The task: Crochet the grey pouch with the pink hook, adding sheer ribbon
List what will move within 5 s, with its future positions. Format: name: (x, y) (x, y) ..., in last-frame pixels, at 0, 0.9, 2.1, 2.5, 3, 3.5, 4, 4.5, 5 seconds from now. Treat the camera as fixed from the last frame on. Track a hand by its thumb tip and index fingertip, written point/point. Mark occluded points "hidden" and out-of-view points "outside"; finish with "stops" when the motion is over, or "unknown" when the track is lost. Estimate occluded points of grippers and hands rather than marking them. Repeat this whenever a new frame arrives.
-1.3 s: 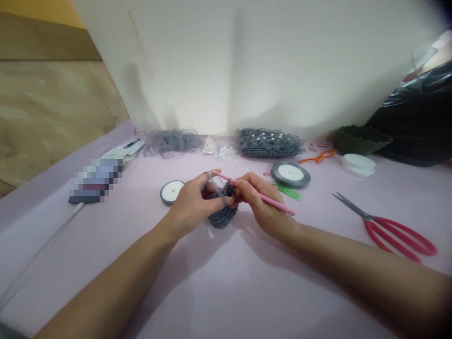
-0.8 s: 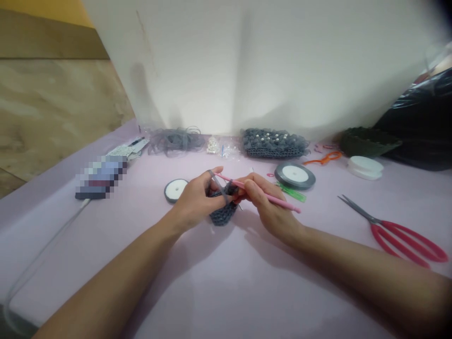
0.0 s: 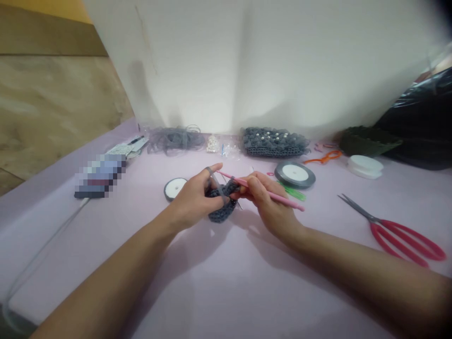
pink crochet hook: (262, 191) (261, 208) (252, 212) (249, 213) (244, 191) (245, 190) (246, 197) (232, 184) (246, 209)
small grey crocheted pouch: (223, 204) (217, 206) (223, 203) (220, 213) (221, 210) (225, 210) (227, 210) (226, 212) (218, 209)
left hand: (230, 197)/(220, 164) (221, 195)/(218, 187) (231, 194)/(218, 165) (236, 201)/(228, 179) (230, 194)/(228, 179) (231, 190)/(226, 176) (234, 191)/(228, 178) (235, 188)/(227, 180) (230, 194)/(212, 166)
right hand: (246, 177)/(239, 191) (244, 197)/(238, 207) (233, 198)/(234, 201) (233, 203)/(238, 210) (233, 196)/(238, 195) (233, 193)/(235, 197) (234, 199)/(233, 202) (234, 207)/(233, 208) (226, 205)/(236, 201)

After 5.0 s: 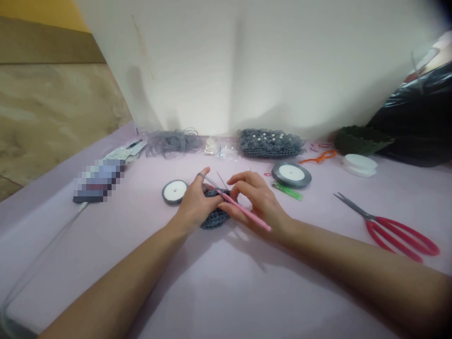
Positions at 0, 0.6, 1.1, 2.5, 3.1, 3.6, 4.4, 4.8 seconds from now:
pink crochet hook: (243, 209) (244, 211) (248, 207) (247, 195) (247, 193) (249, 191) (257, 201) (255, 202)
small grey crocheted pouch: (215, 210) (218, 207) (215, 220) (215, 214) (213, 204) (215, 205) (222, 220) (213, 218)
left hand: (227, 196)/(209, 168) (229, 195)/(215, 167) (233, 198)/(224, 176) (230, 198)/(230, 185) (226, 198)/(215, 174) (230, 200)/(220, 166) (240, 203)/(243, 184) (232, 206)/(237, 190)
right hand: (223, 207)/(233, 202) (229, 200)/(229, 203) (235, 205)/(233, 206) (232, 189)/(236, 200) (231, 186)/(236, 203) (234, 183)/(240, 202) (243, 198)/(245, 204) (241, 201)/(243, 203)

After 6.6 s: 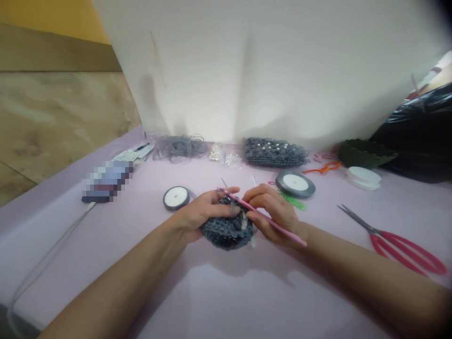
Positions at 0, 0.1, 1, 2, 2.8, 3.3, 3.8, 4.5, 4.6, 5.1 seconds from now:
pink crochet hook: (263, 217) (262, 215) (261, 210) (262, 212) (260, 213) (262, 202) (257, 212) (257, 212) (257, 211) (263, 209)
small grey crocheted pouch: (228, 226) (228, 227) (211, 215) (209, 217) (217, 223) (217, 220) (226, 224) (227, 225) (228, 224) (219, 219)
left hand: (241, 209)/(242, 190) (242, 211)/(244, 192) (222, 200)/(234, 188) (219, 208)/(232, 193) (228, 214)/(236, 195) (231, 214)/(236, 193) (238, 209)/(243, 195) (239, 210)/(242, 201) (239, 207)/(242, 204) (229, 204)/(237, 193)
right hand: (247, 213)/(248, 211) (247, 212)/(248, 210) (247, 208)/(249, 207) (247, 210)/(249, 211) (244, 211)/(244, 213) (248, 193)/(248, 210) (245, 209)/(246, 211) (246, 208)/(245, 209) stops

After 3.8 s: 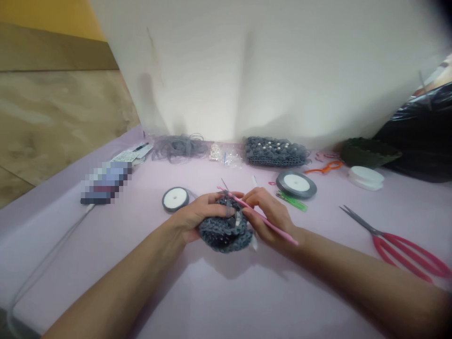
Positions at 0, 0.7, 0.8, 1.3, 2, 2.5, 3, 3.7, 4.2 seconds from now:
pink crochet hook: (258, 215) (258, 215) (258, 214) (264, 212) (266, 210) (267, 210) (264, 201) (258, 199) (247, 206)
small grey crocheted pouch: (226, 227) (227, 229) (228, 227) (219, 222) (201, 223) (201, 225) (205, 229) (199, 230) (217, 238)
left hand: (238, 212)/(243, 196) (239, 213)/(242, 203) (239, 210)/(242, 207) (229, 206)/(237, 195) (210, 212)/(221, 208) (209, 215)/(212, 213) (210, 222)/(215, 219) (203, 219)/(208, 220) (223, 226)/(232, 221)
right hand: (246, 212)/(247, 214) (246, 211)/(246, 212) (247, 209)/(247, 211) (248, 208)/(249, 209) (249, 211)/(251, 214) (250, 211)/(252, 216) (247, 199)/(250, 211) (247, 195)/(253, 210) (241, 195)/(247, 214)

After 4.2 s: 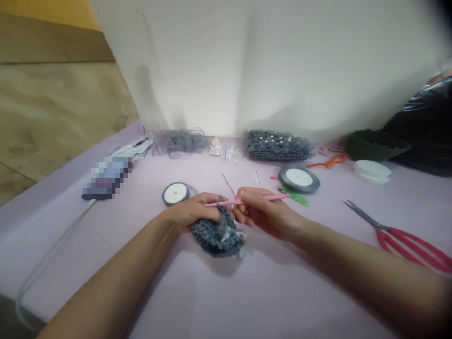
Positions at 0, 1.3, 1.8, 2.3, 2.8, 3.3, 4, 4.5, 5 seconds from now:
pink crochet hook: (248, 201) (256, 188) (263, 186) (261, 184) (266, 188) (266, 194) (257, 214) (258, 207) (263, 208)
small grey crocheted pouch: (217, 233) (227, 211) (227, 206) (220, 206) (217, 206) (215, 204) (224, 201) (219, 215) (208, 209)
left hand: (223, 221)/(233, 216) (233, 195)/(238, 203) (222, 186)/(229, 178) (223, 191)/(227, 172) (221, 190)/(225, 174) (220, 188)/(224, 170) (223, 190)/(227, 184) (229, 193)/(231, 178) (217, 190)/(224, 175)
right hand: (242, 190)/(248, 208) (242, 179)/(245, 193) (246, 175)/(246, 189) (249, 174)/(247, 186) (254, 176)/(246, 188) (249, 184)/(239, 193) (241, 202)/(240, 205) (245, 206)/(242, 206) (248, 200)/(243, 206)

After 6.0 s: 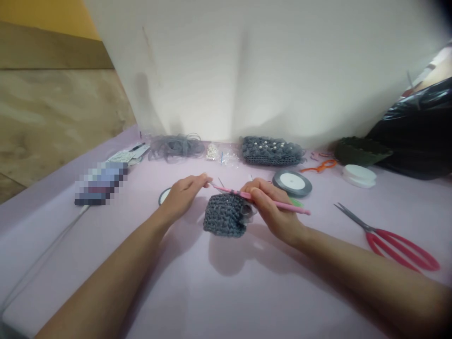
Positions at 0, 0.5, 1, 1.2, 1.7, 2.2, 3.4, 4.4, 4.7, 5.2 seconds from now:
pink crochet hook: (261, 200) (259, 205) (250, 210) (254, 211) (257, 214) (254, 212) (252, 220) (250, 200) (250, 197) (251, 202)
small grey crocheted pouch: (226, 216) (222, 223) (226, 229) (223, 229) (216, 225) (206, 220) (190, 222) (200, 230) (217, 223) (217, 216)
left hand: (209, 176)/(215, 182) (231, 199)/(224, 170) (237, 199)/(228, 180) (236, 202)/(232, 181) (229, 204)/(229, 181) (220, 200)/(222, 180) (201, 205)/(222, 189) (215, 211)/(231, 192) (231, 209)/(233, 186) (221, 183)/(224, 182)
right hand: (249, 188)/(251, 204) (246, 195)/(246, 207) (239, 204)/(242, 208) (242, 209)/(243, 210) (242, 213)/(244, 212) (241, 211)/(243, 210) (237, 214)/(239, 217) (241, 194)/(236, 208) (240, 189)/(237, 204) (234, 191)/(237, 204)

